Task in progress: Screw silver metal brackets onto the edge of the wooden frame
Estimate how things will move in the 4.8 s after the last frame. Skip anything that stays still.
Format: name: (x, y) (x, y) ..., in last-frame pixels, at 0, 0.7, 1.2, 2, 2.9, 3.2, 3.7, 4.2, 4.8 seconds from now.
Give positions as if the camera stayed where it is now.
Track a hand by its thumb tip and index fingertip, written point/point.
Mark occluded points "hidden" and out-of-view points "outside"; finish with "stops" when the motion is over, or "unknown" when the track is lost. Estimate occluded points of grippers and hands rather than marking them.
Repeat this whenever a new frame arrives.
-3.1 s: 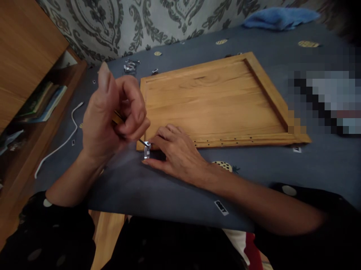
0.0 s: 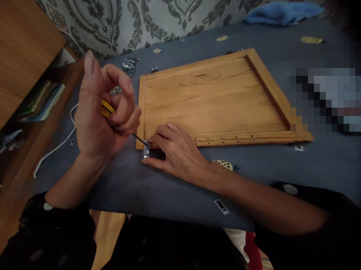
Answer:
yellow-handled screwdriver: (113, 115) (121, 124) (117, 127) (124, 124) (112, 121) (111, 122) (118, 126) (120, 125) (114, 125)
left hand: (94, 41)/(131, 95) (108, 66)/(127, 122) (111, 57)/(123, 111) (127, 78)/(128, 119) (103, 73)/(107, 120) (109, 77)/(107, 121) (110, 79)/(115, 125) (110, 90)/(125, 127) (106, 78)/(115, 119)

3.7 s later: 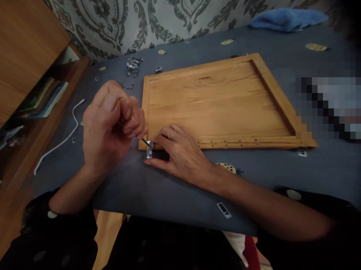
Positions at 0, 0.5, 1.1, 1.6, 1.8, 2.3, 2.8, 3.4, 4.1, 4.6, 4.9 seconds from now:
yellow-handled screwdriver: (127, 126) (130, 126) (124, 125) (115, 124) (108, 117) (117, 117) (144, 126) (172, 109) stops
left hand: (124, 79)/(124, 125) (124, 90)/(134, 127) (118, 78)/(124, 119) unknown
right hand: (141, 161)/(152, 146) (142, 162)/(153, 146) (142, 163)/(152, 145) (141, 163)/(148, 138) (163, 130)/(155, 122) (162, 132)/(155, 121) (158, 137)/(154, 140) (185, 113)/(186, 122) (185, 110)/(184, 120) (185, 109)/(184, 121) (185, 111)/(186, 123)

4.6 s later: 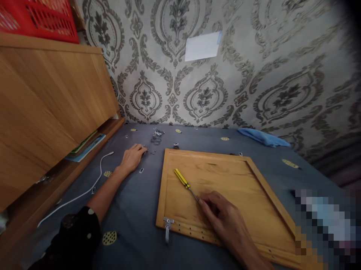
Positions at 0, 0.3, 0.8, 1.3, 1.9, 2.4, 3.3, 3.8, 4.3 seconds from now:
left hand: (143, 152)/(148, 152) (142, 151)/(145, 150) (141, 148)/(139, 149) (135, 143)/(135, 145) (143, 160)/(143, 161) (144, 149)/(143, 151) (145, 150)/(144, 151) (146, 151)/(145, 152) (147, 152)/(147, 152)
right hand: (202, 198)/(200, 206) (202, 199)/(201, 208) (201, 200)/(200, 208) (201, 201)/(199, 208) (202, 201)/(199, 207) (201, 201)/(200, 208) (164, 134)/(166, 132) (162, 133)/(163, 130) (161, 133)/(162, 130)

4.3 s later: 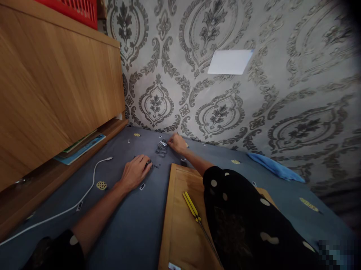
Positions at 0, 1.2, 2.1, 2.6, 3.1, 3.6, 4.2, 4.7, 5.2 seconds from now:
silver metal bracket: (164, 143) (164, 143) (178, 182) (192, 237) outside outside outside outside outside
left hand: (150, 163)/(149, 163) (150, 164)/(149, 164) (173, 173)/(169, 181) (197, 229)/(184, 228) (204, 263)/(189, 267) outside/(192, 259) outside outside outside
right hand: (166, 142)/(168, 139) (163, 143)/(165, 138) (177, 190)/(181, 192) (199, 248)/(195, 241) outside outside outside outside outside

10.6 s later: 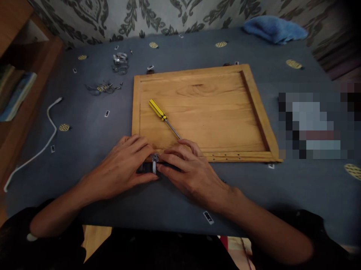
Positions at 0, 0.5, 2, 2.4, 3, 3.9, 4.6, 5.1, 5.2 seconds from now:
silver metal bracket: (155, 162) (154, 163) (161, 159) (161, 158) (163, 157) stops
left hand: (157, 173)/(153, 159) (159, 173)/(154, 159) (164, 178)/(157, 156) (164, 171)/(158, 153) (162, 156)/(156, 152) (162, 148)/(155, 150) (162, 149)/(156, 151) (164, 150)/(156, 150) (163, 151)/(156, 151)
right hand: (159, 171)/(155, 168) (159, 170)/(156, 170) (191, 129)/(183, 128) (194, 46)/(194, 53) (126, 36)/(129, 32) (130, 54)/(133, 51) (124, 56)/(127, 54) (124, 48)/(127, 44) (125, 44)/(128, 41)

